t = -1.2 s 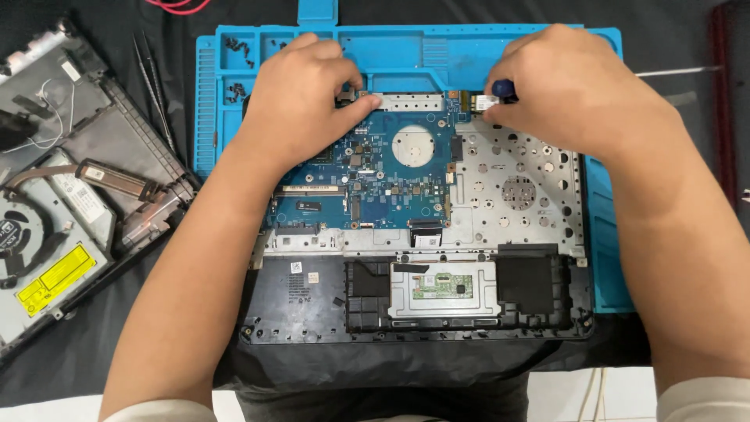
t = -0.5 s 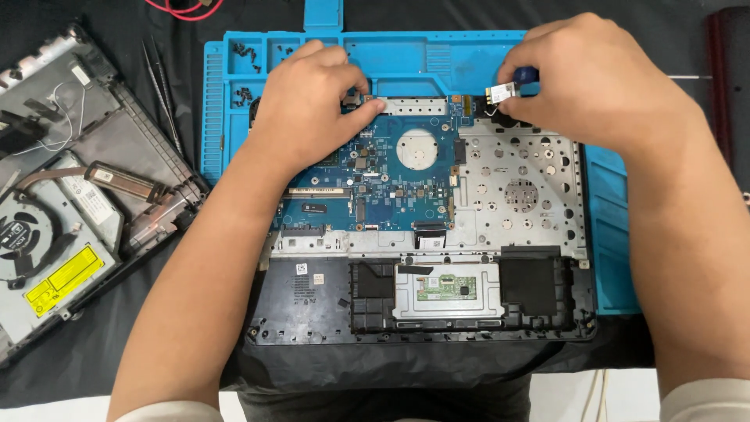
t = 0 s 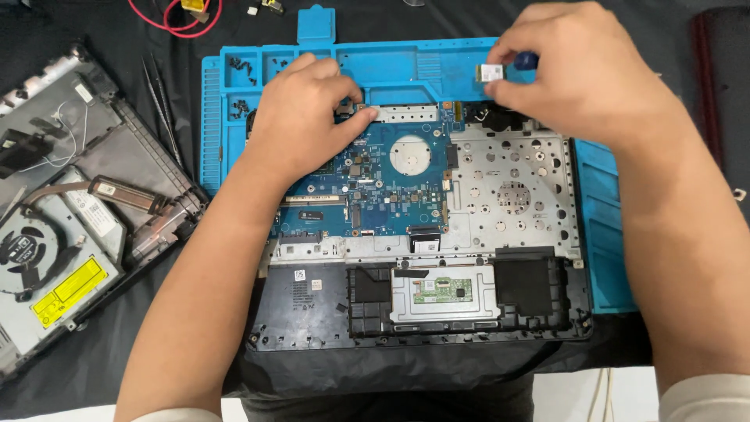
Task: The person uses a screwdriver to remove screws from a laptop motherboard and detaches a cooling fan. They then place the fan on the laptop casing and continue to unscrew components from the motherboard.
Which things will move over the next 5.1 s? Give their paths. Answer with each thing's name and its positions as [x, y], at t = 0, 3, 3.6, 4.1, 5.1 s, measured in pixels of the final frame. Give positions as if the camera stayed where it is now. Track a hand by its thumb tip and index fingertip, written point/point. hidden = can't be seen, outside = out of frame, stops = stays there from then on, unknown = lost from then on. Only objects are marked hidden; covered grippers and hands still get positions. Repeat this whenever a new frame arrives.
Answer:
screwdriver with black and blue handle: [526, 61] [698, 19] [665, 29] [659, 31] [645, 31]
small wireless card with white label: [490, 73] [18, 311] stops
left hand: [371, 115]/[351, 104] [499, 349]/[522, 289] [519, 213]/[534, 141] stops
right hand: [493, 89]/[499, 65] outside outside outside outside

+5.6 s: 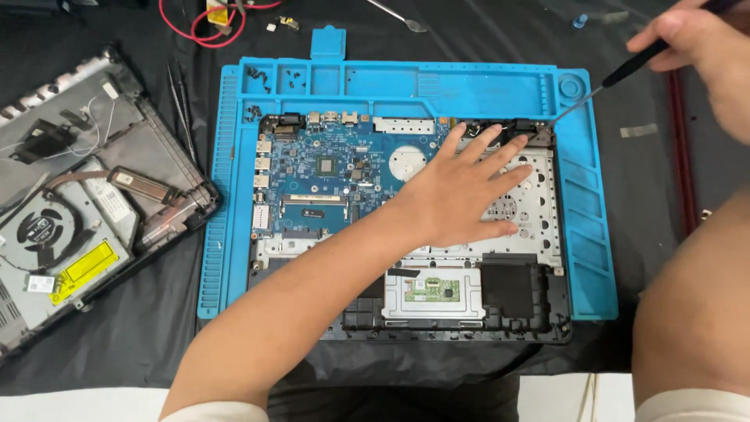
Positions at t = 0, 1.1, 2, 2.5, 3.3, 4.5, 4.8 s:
screwdriver with black and blue handle: [625, 70] hidden [610, 61] [606, 56] [598, 57] [613, 59] [609, 59]

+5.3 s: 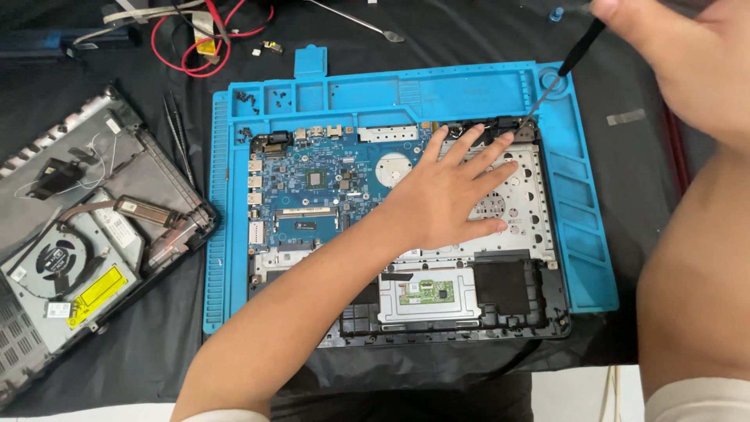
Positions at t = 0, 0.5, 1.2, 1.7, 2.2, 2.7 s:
screwdriver with black and blue handle: [574, 56] [577, 52] [574, 58] [582, 55] [578, 58] [592, 54]
right hand: [617, 14]/[603, 16] [631, 12]/[615, 5] [621, 12]/[608, 18] outside/[616, 6] [634, 5]/[614, 1] outside/[634, 7]

